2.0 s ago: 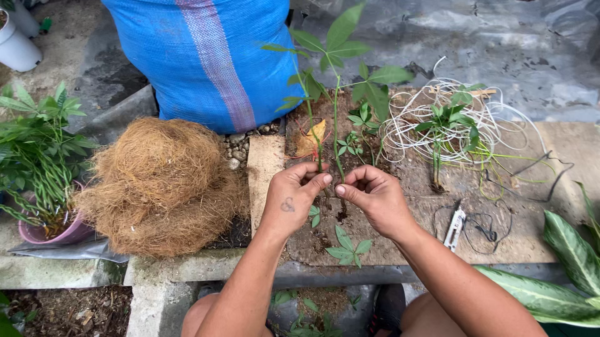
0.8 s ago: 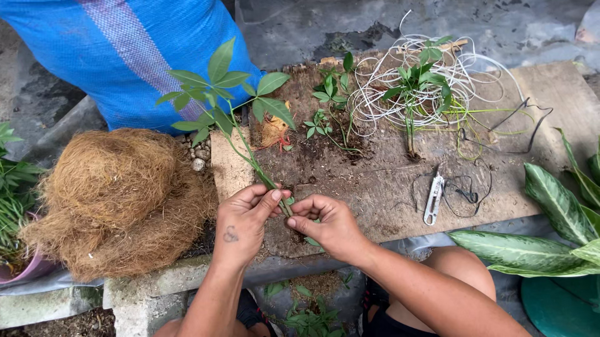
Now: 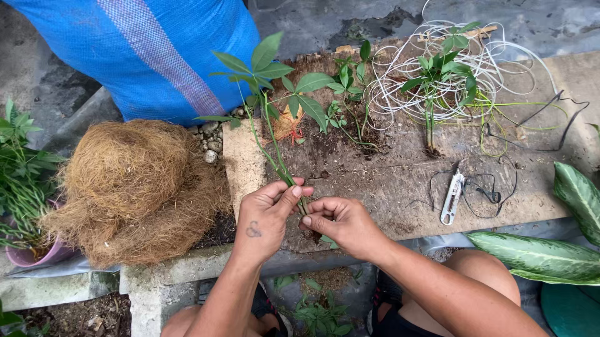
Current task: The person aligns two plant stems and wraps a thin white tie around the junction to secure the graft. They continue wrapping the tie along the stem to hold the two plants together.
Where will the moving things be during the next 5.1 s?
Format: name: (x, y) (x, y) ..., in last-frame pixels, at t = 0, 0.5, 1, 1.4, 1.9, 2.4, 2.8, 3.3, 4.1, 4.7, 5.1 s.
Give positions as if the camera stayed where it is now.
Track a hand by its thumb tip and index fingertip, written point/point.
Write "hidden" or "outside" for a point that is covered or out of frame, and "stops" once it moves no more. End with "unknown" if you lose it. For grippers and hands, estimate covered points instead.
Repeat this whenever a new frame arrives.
bunch of long-stemmed leafy seedlings: (277, 157) (285, 156) (282, 157) (284, 158) (241, 155) (229, 154) (221, 154) (218, 154) (219, 153) (217, 155) (222, 152)
small seedling with thin curved stem: (344, 129) (344, 129) (344, 129) (344, 129) (344, 129) (345, 126) (352, 115) (352, 115) (387, 84) (388, 103) (388, 103)
leafy seedling with thick straight stem: (430, 103) (430, 103) (430, 103) (430, 103) (430, 103) (430, 103) (430, 103) (430, 103) (430, 103) (433, 97) (427, 89)
left hand: (298, 189)/(304, 184) (302, 192)/(306, 178) (303, 193)/(307, 183) (304, 196)/(308, 190) (275, 195)/(282, 191) (268, 198)/(275, 191) (263, 198)/(270, 191) (263, 201)/(270, 196) (262, 202)/(270, 199) (261, 206)/(268, 201) (267, 202)/(276, 197)
right hand: (307, 221)/(304, 220) (306, 220)/(307, 220) (308, 221)/(301, 219) (306, 221)/(302, 224) (380, 143)/(380, 137) (373, 140)/(370, 134) (413, 113)/(412, 108) (364, 153)/(364, 142) (387, 129)/(385, 120) (430, 138)/(436, 128) (428, 130)/(432, 124)

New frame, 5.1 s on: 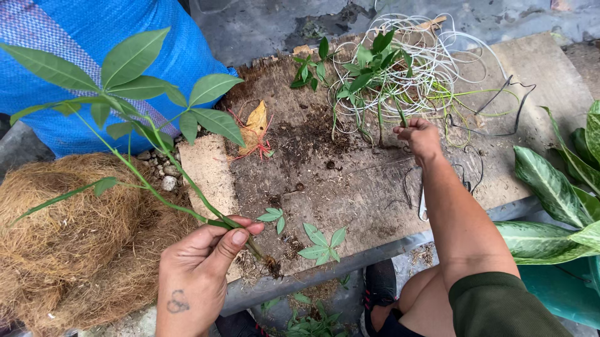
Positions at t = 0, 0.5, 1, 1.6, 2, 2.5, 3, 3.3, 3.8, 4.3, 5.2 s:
bunch of long-stemmed leafy seedlings: (181, 184) (179, 185) (183, 185) (197, 184) (209, 171) (245, 142) (258, 159) (262, 154) (275, 173) (308, 190) (319, 193)
slender seedling with dark leaves: (327, 90) (327, 90) (327, 90) (326, 88) (333, 71) (290, 108) (269, 159) (273, 163) (281, 174) hidden hidden
left hand: (241, 233)/(250, 224) (242, 234)/(250, 226) (244, 234)/(251, 226) (253, 231)/(261, 227) (258, 219)/(265, 213) (273, 174)/(278, 172) (281, 182)/(283, 186) (284, 187)/(289, 181) (287, 216)/(294, 212) (311, 238)/(315, 238) (319, 247)/(326, 245)
right hand: (394, 125)/(397, 118) (395, 117)/(399, 114) (404, 120)/(398, 115) (329, 123)/(338, 124) (332, 101)/(332, 102) (308, 184)/(307, 176) (298, 204)/(295, 200) (299, 210)/(295, 205) (303, 211)/(297, 209) (321, 185)/(304, 175) (327, 190)/(319, 190)

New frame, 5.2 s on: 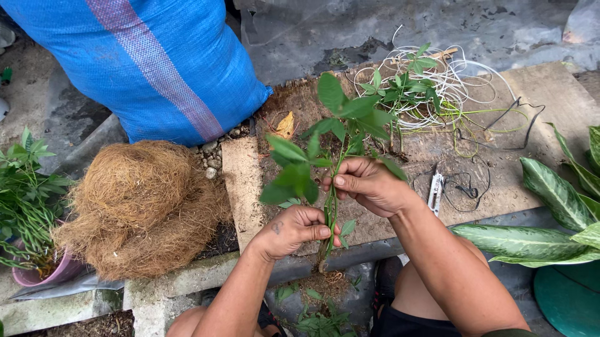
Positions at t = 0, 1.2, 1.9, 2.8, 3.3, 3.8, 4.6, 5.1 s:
bunch of long-stemmed leafy seedlings: (333, 183) (297, 191) (237, 172) (269, 184) (315, 186) (319, 184) (327, 185) (329, 185)
short thin dark wire tie: hidden hidden (415, 193) (390, 171) (327, 197) hidden hidden hidden
left hand: (330, 231)/(337, 232) (295, 209)/(304, 202) (233, 187)/(237, 180) (270, 192)/(274, 188) (314, 197)/(319, 189) (315, 196)/(315, 189) (321, 202)/(321, 189) (321, 201)/(322, 192)
right hand: (339, 179)/(333, 180) (304, 205)/(300, 193) (417, 195)/(411, 186) (400, 153)/(400, 153) (328, 193)/(326, 192) (314, 215)/(314, 222) (329, 197)/(324, 194) (329, 198)/(323, 196)

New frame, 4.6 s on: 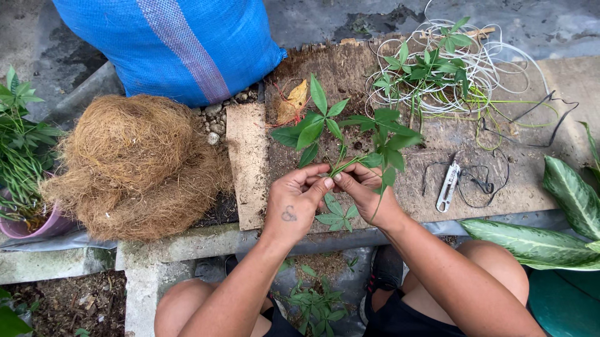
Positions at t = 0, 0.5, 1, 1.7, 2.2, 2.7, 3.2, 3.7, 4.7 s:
bunch of long-stemmed leafy seedlings: (337, 164) (339, 165) (323, 166) (330, 170) (333, 170) (338, 171) (338, 193) (366, 249) (335, 176)
short thin dark wire tie: hidden hidden (324, 178) (328, 181) (330, 183) (333, 184) (336, 186) stops
left hand: (330, 181)/(330, 167) (329, 180)/(332, 171) (311, 176)/(316, 169) (318, 181)/(321, 177) (325, 185)/(329, 184) (328, 188)/(331, 186) (327, 202)/(332, 205) (347, 253)/(351, 246) (327, 184)/(328, 178)
right hand: (338, 177)/(332, 173) (337, 178)/(331, 176) (338, 192)/(340, 186) (335, 191)/(341, 189) (336, 187)/(332, 179) (341, 185)/(338, 178) (354, 185)/(343, 177) (351, 189)/(335, 177) (356, 202)/(346, 191)

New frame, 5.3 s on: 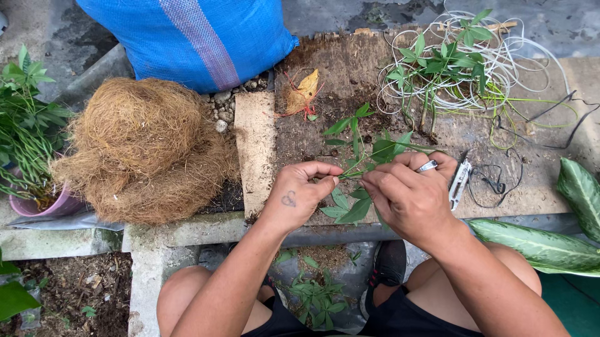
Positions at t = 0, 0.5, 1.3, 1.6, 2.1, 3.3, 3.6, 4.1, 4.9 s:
bunch of long-stemmed leafy seedlings: (345, 174) (355, 197) (360, 200) (357, 200) (339, 168) (341, 170) (340, 164) (341, 166) (346, 165)
short thin dark wire tie: (352, 182) (358, 190) (355, 195) (347, 187) (335, 176) (340, 178) (340, 172) (340, 173) (346, 175)
left hand: (336, 181)/(342, 173) (353, 205)/(351, 201) (353, 221)/(359, 217) (345, 210)/(349, 206) (328, 174)/(326, 170) (333, 180)/(334, 177) (336, 177)/(337, 172) stops
right hand: (364, 183)/(368, 179) (370, 188)/(366, 181) (354, 201)/(353, 196) (346, 179)/(343, 176) (356, 194)/(343, 183) (353, 187)/(349, 182) (352, 177)/(347, 174) (347, 173)/(352, 170) (350, 177)/(347, 177)

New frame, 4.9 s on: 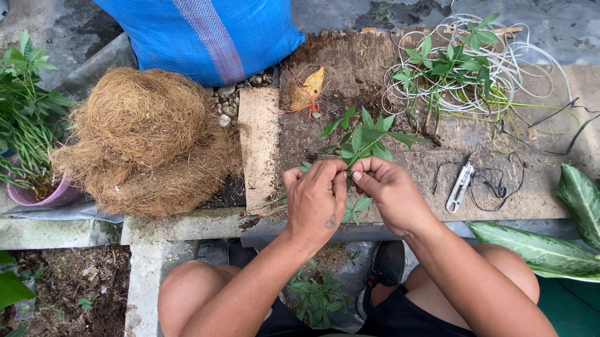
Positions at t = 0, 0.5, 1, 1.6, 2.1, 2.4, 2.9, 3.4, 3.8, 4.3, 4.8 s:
bunch of long-stemmed leafy seedlings: (350, 164) (350, 165) (348, 165) (343, 166) (340, 163) (339, 162) (339, 163) (338, 160) (349, 157) (344, 155) (337, 158)
short thin dark wire tie: (350, 173) (351, 173) (345, 175) (339, 172) (338, 168) (336, 168) (334, 172) (336, 174) (343, 171) (339, 169) (333, 170)
left hand: (344, 175)/(344, 169) (344, 180)/(349, 171) (341, 174)/(337, 174) (322, 163)/(324, 169) (325, 164)/(325, 166) (322, 165)/(323, 167) (319, 165)/(320, 160) (335, 177)/(333, 160) (342, 176)/(334, 164) (336, 169)/(335, 167) (328, 166)/(328, 167)
right hand: (354, 176)/(351, 176) (355, 173)/(350, 172) (351, 175)/(347, 173) (353, 175)/(354, 178) (352, 168)/(353, 168) (349, 168)/(352, 171) (347, 166)/(345, 168) (353, 168)/(345, 161) (347, 164)/(347, 168) (345, 167)/(341, 170) (342, 169)/(340, 173)

